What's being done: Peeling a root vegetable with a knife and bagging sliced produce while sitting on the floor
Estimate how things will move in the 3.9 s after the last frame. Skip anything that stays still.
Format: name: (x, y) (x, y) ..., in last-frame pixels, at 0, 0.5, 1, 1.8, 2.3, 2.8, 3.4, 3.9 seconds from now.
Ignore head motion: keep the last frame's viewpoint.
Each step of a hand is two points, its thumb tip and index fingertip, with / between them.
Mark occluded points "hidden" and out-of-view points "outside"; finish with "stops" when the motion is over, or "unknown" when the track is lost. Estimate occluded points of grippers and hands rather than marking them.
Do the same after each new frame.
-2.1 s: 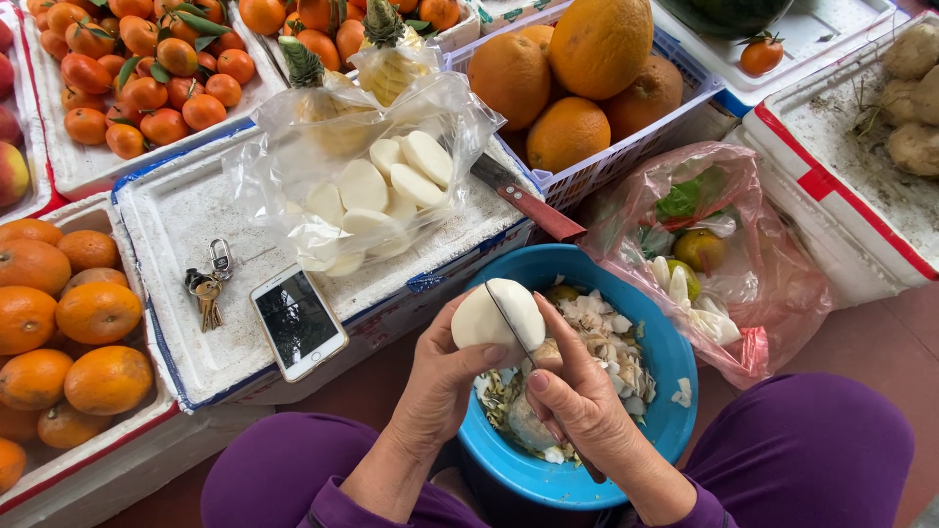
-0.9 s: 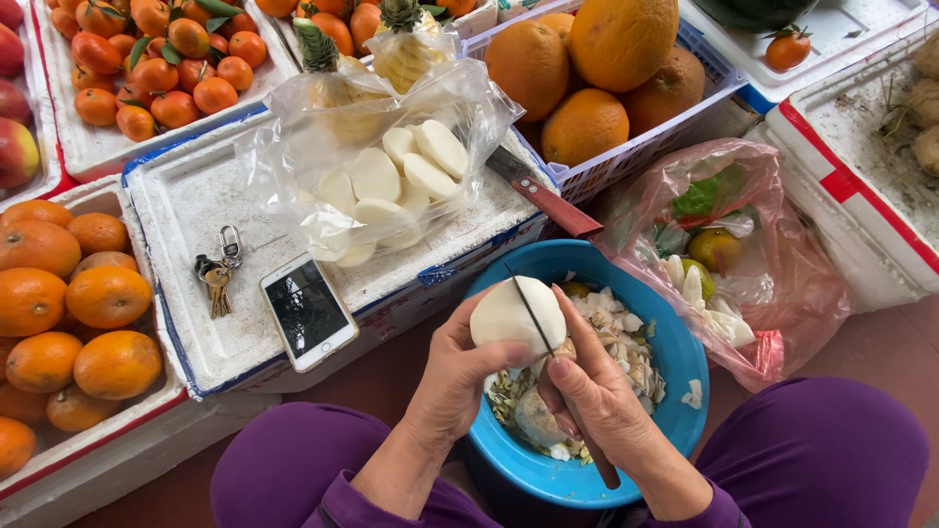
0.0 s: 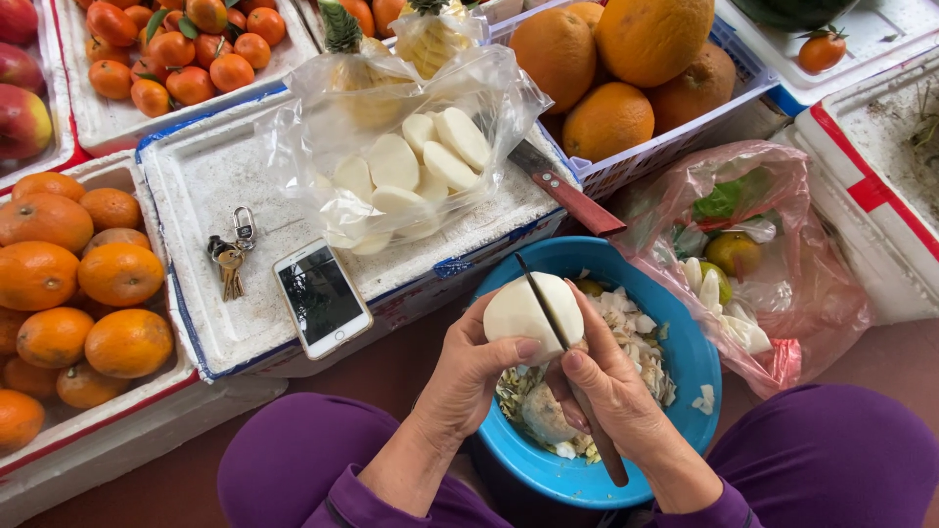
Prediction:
knife with dark blade and brown handle: (571, 367) (494, 255) (436, 216) (484, 321) (481, 326) stops
peeled white jicama: (530, 315) (394, 281) (378, 273) (421, 275) (431, 277) (432, 277) (429, 280) (421, 281)
white jicama slice: hidden (492, 181) (442, 142) (314, 159) stops
left hand: (529, 355)/(530, 294) (391, 294)/(395, 249) (385, 280)/(378, 256) (441, 307)/(428, 251) (450, 313)/(433, 249) (458, 317)/(434, 246) (439, 305)/(440, 257) (422, 296)/(434, 266)
right hand: (569, 352)/(564, 287) (489, 214)/(478, 184) (427, 161)/(412, 204) (463, 310)/(448, 263) (467, 320)/(460, 263) (466, 313)/(461, 260) (461, 314)/(457, 259) (460, 314)/(452, 261)

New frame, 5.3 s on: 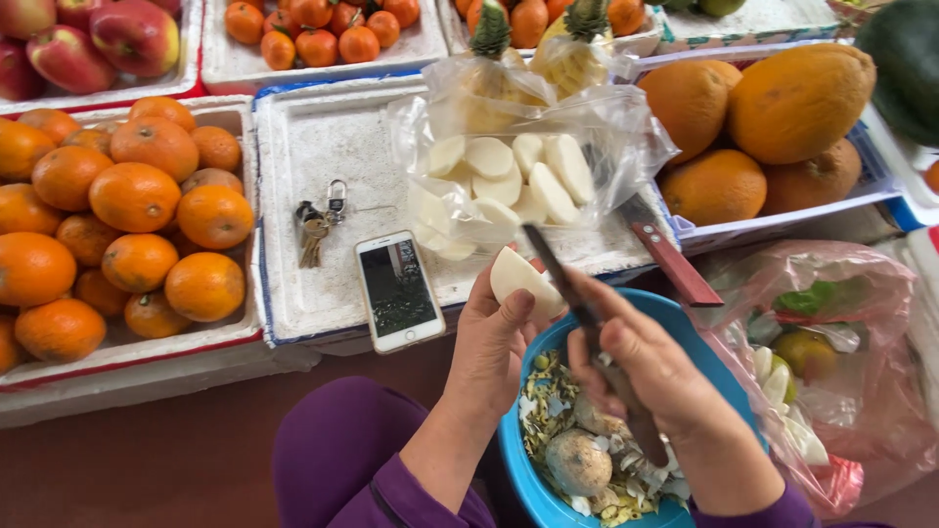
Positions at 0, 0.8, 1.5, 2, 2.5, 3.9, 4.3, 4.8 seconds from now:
knife with dark blade and brown handle: (596, 340) (599, 371) (573, 369) (572, 369) (575, 367) (560, 235) (731, 331) (789, 520)
peeled white jicama: (524, 283) (555, 301) (542, 303) (541, 305) (542, 304) hidden hidden hidden
left hand: (526, 298)/(515, 249) (575, 338)/(553, 259) (568, 323)/(552, 269) (566, 319)/(553, 274) (565, 316)/(558, 277) (490, 124)/(437, 137) (535, 170)/(472, 152) (628, 376)/(618, 342)
right hand: (612, 318)/(563, 265) (600, 354)/(571, 298) (565, 351)/(553, 297) (565, 350)/(552, 295) (565, 350)/(555, 292) (559, 182)/(555, 184) (749, 316)/(704, 263) (778, 490)/(774, 456)

